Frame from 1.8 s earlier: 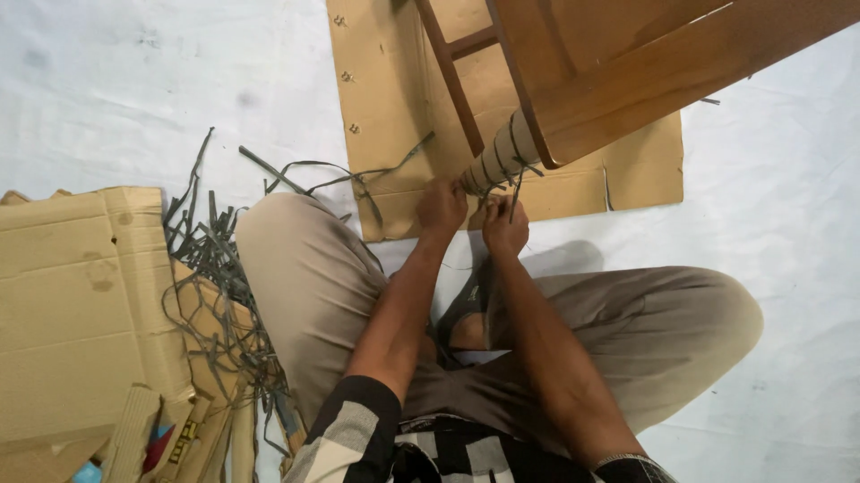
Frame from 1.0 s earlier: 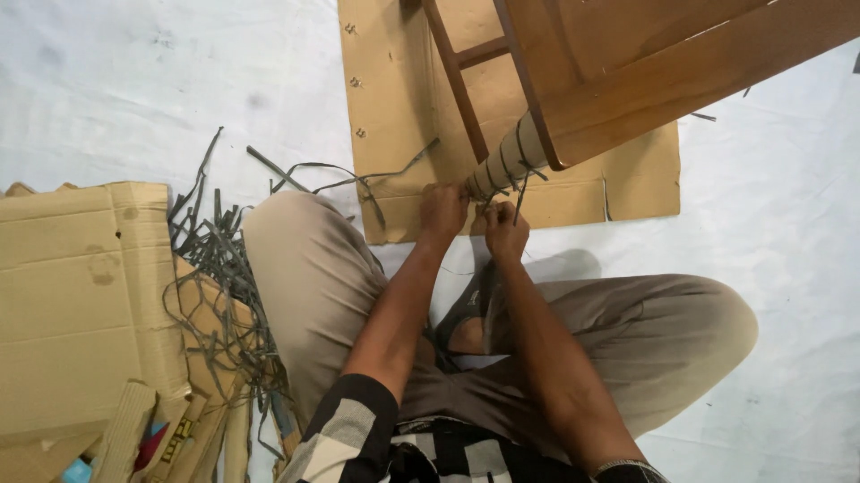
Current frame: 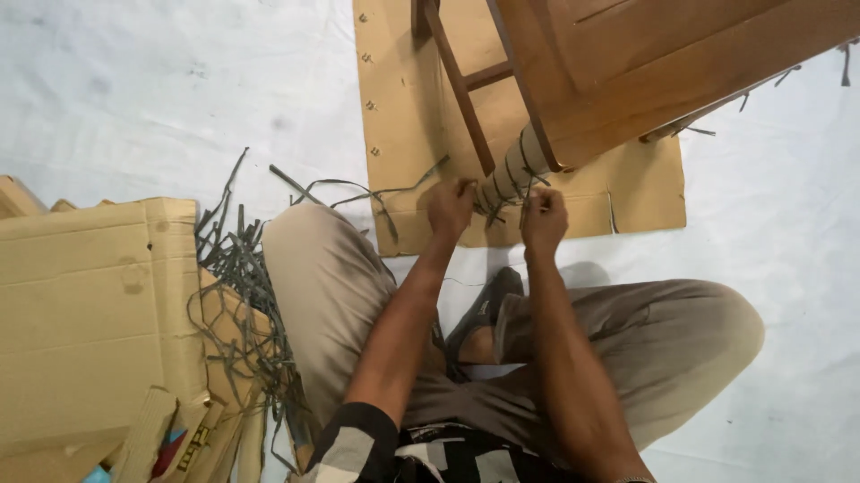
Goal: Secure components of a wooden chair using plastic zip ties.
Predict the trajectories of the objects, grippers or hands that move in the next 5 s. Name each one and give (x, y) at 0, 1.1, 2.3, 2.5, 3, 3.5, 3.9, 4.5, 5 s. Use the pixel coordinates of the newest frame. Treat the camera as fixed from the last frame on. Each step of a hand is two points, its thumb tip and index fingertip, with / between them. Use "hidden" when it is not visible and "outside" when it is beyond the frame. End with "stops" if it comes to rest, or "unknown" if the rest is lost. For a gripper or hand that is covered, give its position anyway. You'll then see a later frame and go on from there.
wooden chair: (618, 60) (623, 20) outside (669, 1) (659, 10) (574, 4) (533, 17) (578, 25) (578, 25)
left hand: (473, 186)/(472, 186) (518, 84)/(491, 27) outside outside outside (546, 18)/(549, 16) (534, 90)/(530, 80) (543, 175)/(535, 158) (441, 228)/(436, 223)
right hand: (533, 191)/(536, 196) (614, 140)/(646, 104) (809, 112)/(831, 103) (794, 122)/(849, 111) (815, 135)/(854, 114) (813, 129)/(841, 100) (808, 112)/(817, 90) (747, 199)/(720, 182) (446, 225)/(450, 225)

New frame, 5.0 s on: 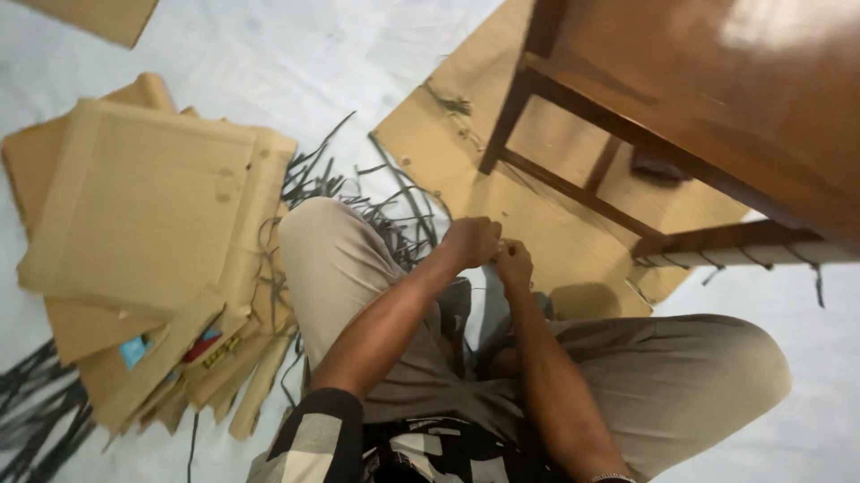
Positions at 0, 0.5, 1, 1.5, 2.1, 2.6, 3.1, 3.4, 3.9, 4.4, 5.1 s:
folded cardboard strip with yellow print: (215, 354) (215, 354) (215, 354) (215, 354) (197, 385) (107, 322) (309, 166) (373, 196) (435, 185) (520, 231) (528, 225)
corrugated cardboard strip: (161, 357) (161, 357) (161, 357) (161, 357) (149, 381) (98, 300) (317, 176) (406, 176) (414, 169) (412, 189) (412, 189)
left hand: (496, 241)/(491, 236) (427, 261)/(426, 262) (350, 227)/(347, 223) (218, 323)/(181, 313) (223, 359)/(211, 339) (169, 285)/(174, 276) (382, 224)/(387, 226) (419, 223)/(433, 210) (473, 210)/(495, 194) (543, 238)/(548, 197) (500, 196)/(487, 202)
right hand: (498, 243)/(501, 245) (432, 249)/(432, 250) (363, 221)/(358, 231) (274, 304)/(271, 282) (276, 310)/(280, 296) (310, 281)/(310, 278) (422, 214)/(414, 220) (468, 226)/(474, 225) (466, 253)/(468, 245) (526, 250)/(523, 247) (560, 267)/(568, 264)

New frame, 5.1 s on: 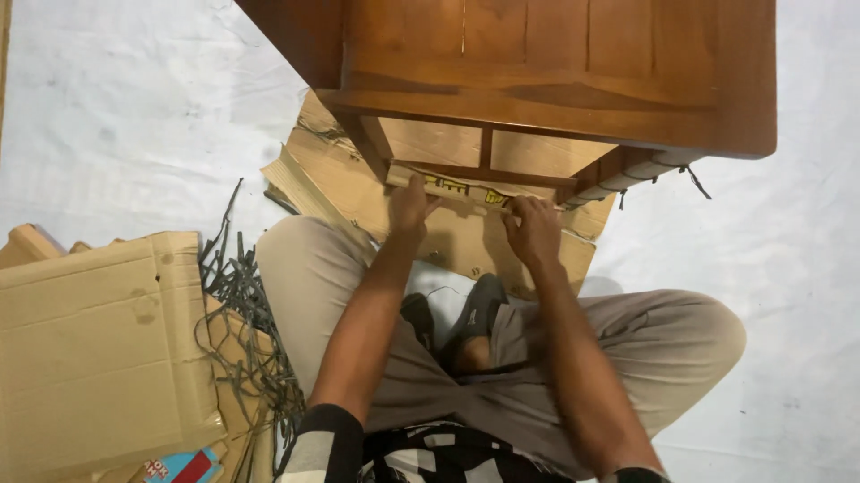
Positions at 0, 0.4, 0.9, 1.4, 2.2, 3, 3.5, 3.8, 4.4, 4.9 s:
folded cardboard strip with yellow print: (464, 192) (474, 192) (480, 187) (481, 183) (481, 179) (484, 178) (490, 173) stops
corrugated cardboard strip: (312, 201) (312, 201) (312, 201) (312, 201) (312, 201) (312, 201) (317, 196) (328, 163) (331, 156) (331, 156)
long black plastic tie: hidden hidden hidden hidden hidden hidden (405, 252) (405, 252) (405, 252) (368, 228)
left hand: (421, 176)/(415, 186) (426, 171)/(425, 192) (448, 192)/(448, 174) (447, 185)/(450, 166) (445, 186)/(454, 169) (426, 198)/(425, 180) (389, 240)/(370, 223) (372, 203)/(361, 183) (353, 233)/(345, 236) (345, 238)/(345, 241)
right hand: (505, 219)/(511, 213) (519, 201)/(521, 195) (512, 195)/(514, 178) (514, 191)/(511, 175) (510, 193)/(513, 176) (479, 208)/(477, 180) (443, 240)/(437, 227) (442, 244)/(436, 234) (436, 248)/(438, 242) (435, 253)/(437, 246)

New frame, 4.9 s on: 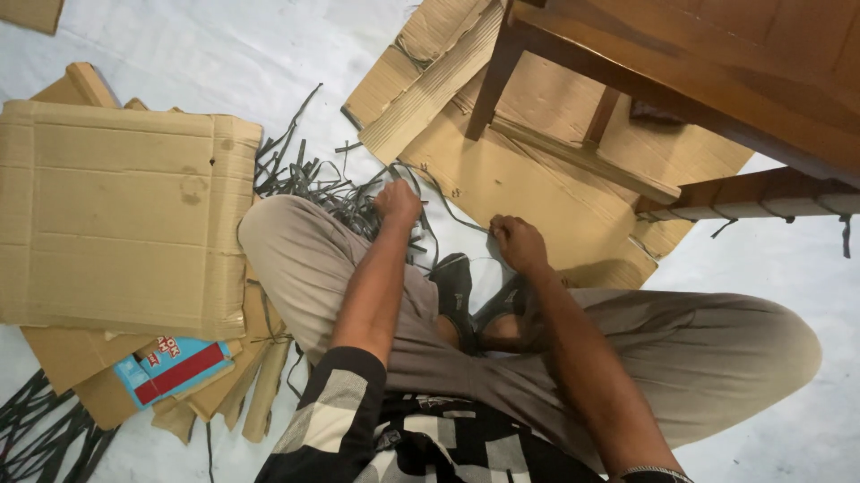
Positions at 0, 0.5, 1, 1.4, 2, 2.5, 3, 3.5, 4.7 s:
folded cardboard strip with yellow print: (582, 158) (582, 158) (582, 158) (582, 158) (582, 158) (582, 158) (582, 161) (562, 165) (548, 172)
long black plastic tie: (437, 190) (440, 193) (472, 202) (512, 191) (539, 190) (562, 198) (607, 211) (620, 214) (615, 211)
left hand: (408, 194)/(404, 197) (407, 201)/(404, 200) (478, 181)/(473, 177) (503, 176)/(496, 167) (496, 148)/(487, 150) (558, 188)/(555, 180) (611, 193)/(614, 181) (607, 194)/(614, 184) (614, 191)/(601, 178)
right hand: (495, 233)/(498, 227) (494, 234)/(494, 230) (501, 213)/(501, 211) (522, 204)/(515, 208) (561, 208)/(563, 225) (571, 203)/(559, 197) (597, 224)/(592, 236) (615, 231)/(608, 232) (614, 224)/(610, 218)

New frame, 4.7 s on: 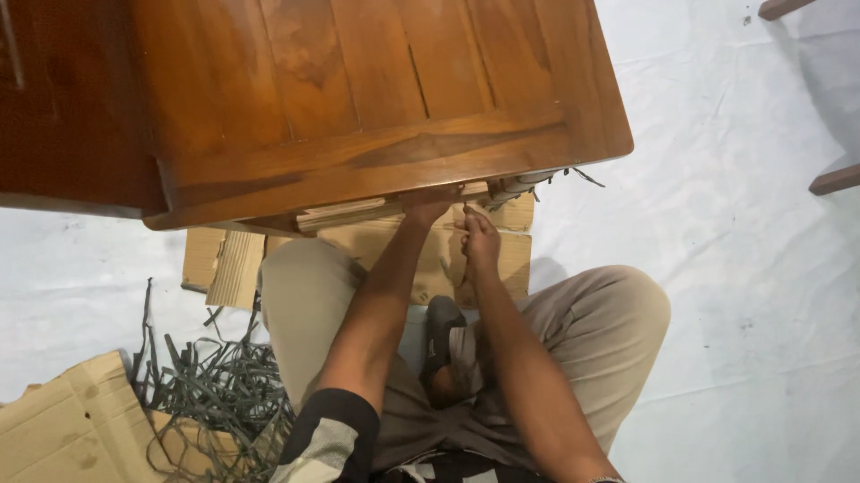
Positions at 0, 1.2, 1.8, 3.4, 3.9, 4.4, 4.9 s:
long black plastic tie: (465, 205) (467, 188) (472, 203) (471, 200) (478, 195) (476, 198) (469, 202)
left hand: (458, 184)/(443, 177) (466, 185)/(467, 187) (461, 186)/(457, 184) (433, 181)/(438, 175) (479, 188)/(476, 188) (474, 200)/(475, 196) (430, 177)/(458, 182)
right hand: (472, 217)/(467, 211) (477, 175)/(474, 172) (488, 216)/(478, 212) (476, 209)/(474, 207) (471, 199)/(472, 195) (482, 199)/(476, 201) (466, 214)/(464, 211)

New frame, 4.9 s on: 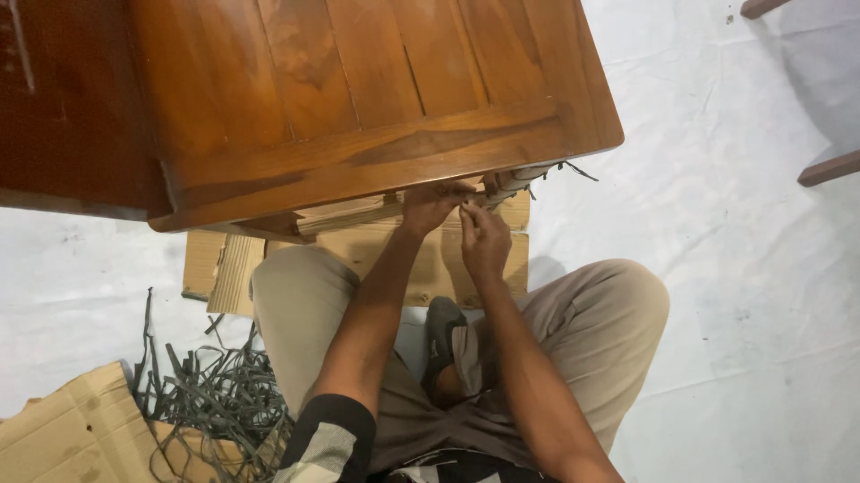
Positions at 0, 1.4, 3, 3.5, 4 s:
left hand: (428, 177)/(455, 181) (468, 198)/(466, 189) (428, 174)/(437, 169) (461, 177)/(458, 177) (473, 189)/(466, 186)
right hand: (463, 212)/(462, 208) (470, 206)/(468, 201) (478, 204)/(476, 213) (475, 208)/(471, 206) (479, 200)/(474, 197)

